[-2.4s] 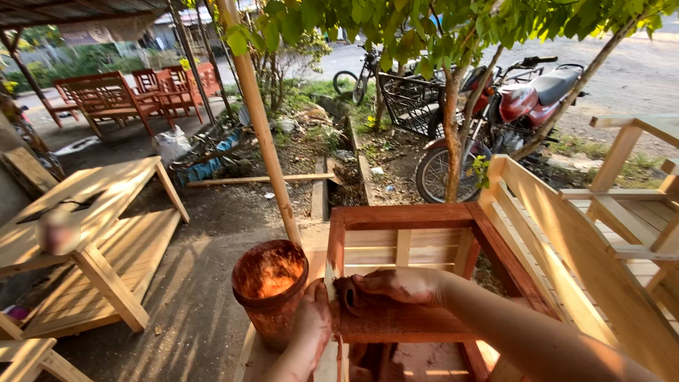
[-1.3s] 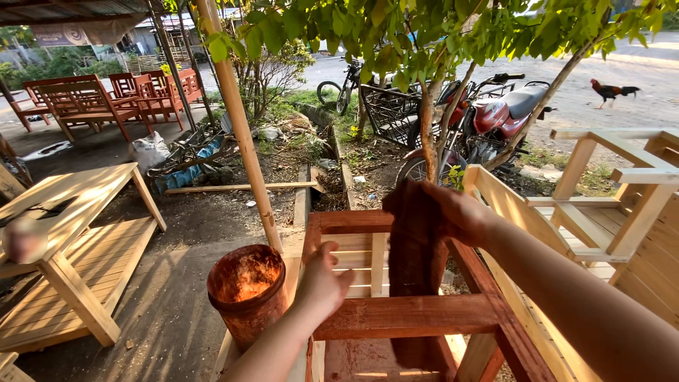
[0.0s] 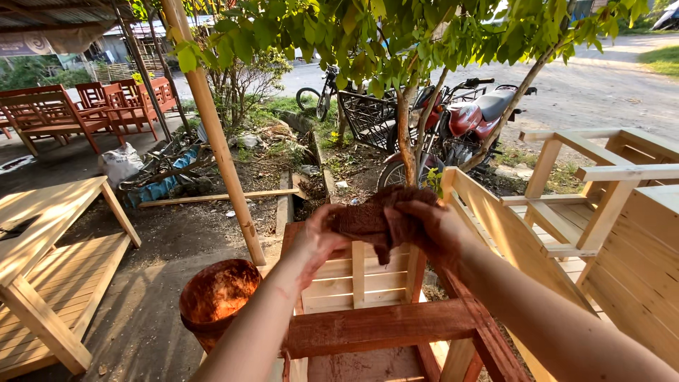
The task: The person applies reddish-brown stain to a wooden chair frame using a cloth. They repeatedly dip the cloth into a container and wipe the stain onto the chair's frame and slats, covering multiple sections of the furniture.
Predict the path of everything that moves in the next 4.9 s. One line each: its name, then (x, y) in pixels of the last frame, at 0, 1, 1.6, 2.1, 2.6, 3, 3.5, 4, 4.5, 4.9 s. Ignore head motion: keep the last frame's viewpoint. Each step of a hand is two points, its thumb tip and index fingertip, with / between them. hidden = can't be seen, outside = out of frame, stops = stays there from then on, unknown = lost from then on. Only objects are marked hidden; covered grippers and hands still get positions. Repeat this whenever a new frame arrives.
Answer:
stain-soaked cloth: (380, 221) (439, 253) (409, 211) (445, 261) (519, 354) (517, 272) (423, 207) (372, 226) (309, 226) (305, 242)
partly stained wooden chair: (377, 316) (376, 320) (363, 325) (368, 328) (369, 319) (372, 317) (374, 316) (373, 307) (389, 309) (400, 315)
left hand: (340, 230)/(344, 212) (276, 280)/(277, 287) (246, 291)/(256, 296) (250, 276)/(266, 276) (270, 251)/(282, 254) (280, 255)/(289, 257) (262, 275)/(274, 281) (271, 286)/(289, 284) (292, 286)/(310, 282) (281, 276)/(298, 274)
right hand: (400, 204)/(393, 195) (429, 262)/(434, 249) (393, 214)/(401, 206) (433, 271)/(433, 257) (502, 376)/(491, 341) (493, 283)/(507, 242) (410, 209)/(426, 184) (364, 232)/(362, 223) (297, 232)/(304, 226) (299, 254)/(307, 248)

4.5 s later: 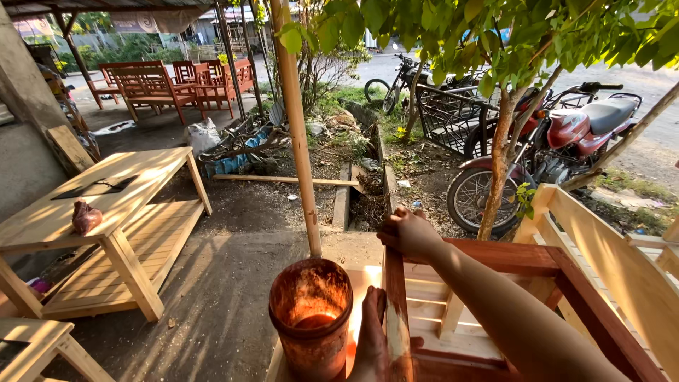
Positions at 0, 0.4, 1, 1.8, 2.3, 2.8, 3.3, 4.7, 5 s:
stain-soaked cloth: (390, 231) (387, 249) (388, 302) (388, 226) (397, 241) (396, 319) outside outside outside
partly stained wooden chair: (477, 345) (494, 357) (500, 347) (489, 349) (501, 358) (506, 368) (503, 358) stops
left hand: (370, 295)/(383, 291) (360, 283)/(372, 280) (358, 292)/(374, 287) (374, 306)/(390, 297) (372, 303)/(388, 295) (358, 287)/(385, 278) (348, 276)/(364, 269) (383, 302)/(415, 317) (380, 291)/(405, 292)
right hand: (378, 236)/(384, 230) (379, 261)/(387, 255) (379, 313)/(393, 307) (383, 233)/(393, 229) (390, 247)/(399, 240) (388, 331)/(401, 318) outside outside outside

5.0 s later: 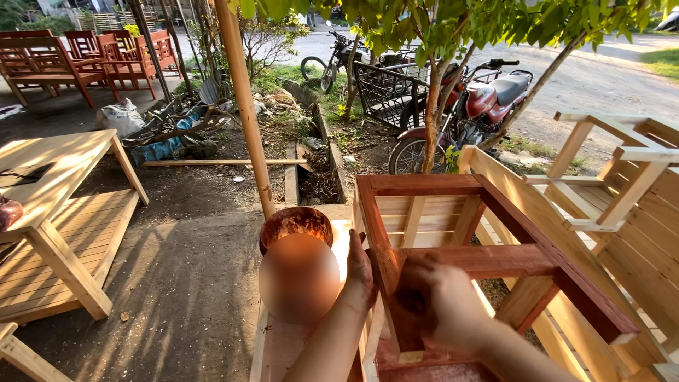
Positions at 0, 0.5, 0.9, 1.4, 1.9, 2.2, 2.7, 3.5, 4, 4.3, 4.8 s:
stain-soaked cloth: (412, 295) (377, 270) (363, 224) (360, 250) (376, 324) (392, 340) (520, 222) (489, 252) (425, 264) (548, 217) (529, 242)
partly stained wooden chair: (451, 265) (454, 270) (452, 270) (453, 271) (450, 268) (444, 265) (442, 265) (446, 282) (460, 272) (450, 273) (450, 274)
left hand: (350, 232)/(369, 233) (345, 239)/(376, 238) (336, 238)/(367, 235) (326, 246)/(361, 237) (327, 237)/(352, 234) (333, 234)/(355, 233) (345, 231)/(363, 230) (380, 258)/(384, 256) (359, 253)/(382, 255) (355, 258)/(358, 253) (356, 265)/(378, 253)
right hand: (396, 311)/(406, 303) (371, 276)/(375, 266) (359, 231)/(370, 224) (359, 259)/(356, 247) (374, 321)/(372, 309) (393, 341)/(391, 332) (501, 202)/(521, 198) (477, 249)/(485, 244) (420, 253)/(413, 231) (530, 205)/(549, 205) (514, 241)/(529, 240)

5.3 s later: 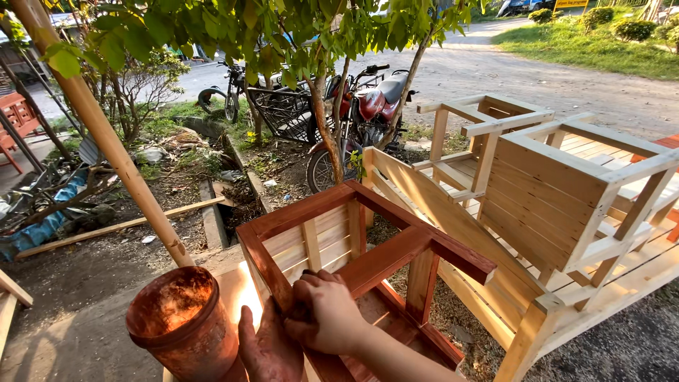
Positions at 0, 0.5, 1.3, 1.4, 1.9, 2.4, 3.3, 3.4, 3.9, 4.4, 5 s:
stain-soaked cloth: (301, 306) (333, 289) (276, 221) (275, 235) (285, 267) (296, 322) (406, 381) (416, 365) (374, 337) (351, 365) (325, 330)
partly stained wooden chair: (361, 278) (358, 280) (367, 276) (361, 276) (370, 287) (360, 294) (354, 290) (355, 289) (353, 285) (356, 292) (343, 289)
left hand: (240, 306)/(286, 283) (244, 303)/(274, 292) (250, 247)/(280, 262) (248, 248)/(288, 254) (245, 258)/(288, 252) (250, 273)/(286, 261) (257, 302)/(287, 291) (263, 302)/(290, 290) (319, 339)/(315, 313) (349, 357)/(342, 325) (314, 353)/(306, 311)
right hand: (294, 329)/(306, 309) (309, 278)/(313, 269) (262, 225)/(266, 216) (265, 240)/(268, 229) (282, 281)/(283, 264) (292, 347)/(287, 323) outside (401, 368)/(394, 362) (360, 326)/(359, 312) (338, 348)/(352, 316) (330, 318)/(316, 316)

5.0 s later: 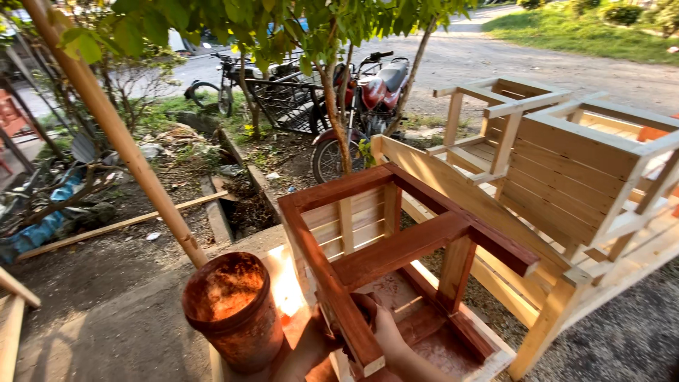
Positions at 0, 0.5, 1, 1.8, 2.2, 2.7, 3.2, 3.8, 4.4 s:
stain-soaked cloth: (361, 312) (353, 311) (414, 238) (387, 258) (407, 275) (413, 281) (418, 272) (279, 234) (280, 309)
partly stained wooden chair: (382, 271) (396, 260) (413, 224) (359, 254) (370, 265) (374, 271) (393, 264) stops
stain bucket: (234, 311) (234, 311) (234, 311) (234, 311) (234, 311) (234, 311) (234, 311) (234, 311) (259, 313)
left hand: (352, 335)/(339, 295) (368, 322)/(347, 285) (396, 250)/(378, 214) (351, 261)/(338, 221) (369, 260)/(366, 233) (389, 277)/(376, 234) (328, 259)/(311, 229) (199, 289)/(182, 284) (242, 316)/(242, 295)
right hand: (366, 301)/(350, 299) (346, 300)/(354, 281) (399, 210)/(406, 227) (381, 222)/(383, 242) (407, 234)/(410, 263) (423, 238)/(403, 254) (423, 242)/(408, 246) (263, 218)/(257, 214) (288, 318)/(269, 295)

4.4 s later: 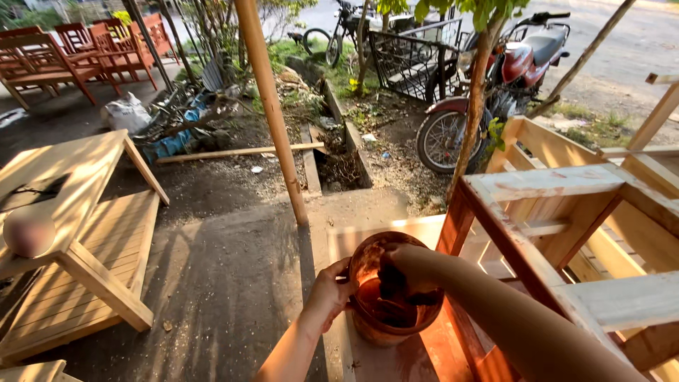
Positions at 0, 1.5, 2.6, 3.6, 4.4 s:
stain-soaked cloth: (396, 284) (404, 348) (396, 256) (381, 249) (385, 249)
stain bucket: (393, 289) (421, 339) (385, 285) stops
left hand: (360, 280)/(359, 258) (390, 344)/(384, 305) (354, 239)/(342, 232) (375, 227)/(387, 236) (388, 233)/(378, 247)
right hand: (404, 297)/(386, 267) (402, 338)/(374, 315) (395, 260)/(396, 230) (371, 245)/(377, 234) (400, 235)/(390, 238)

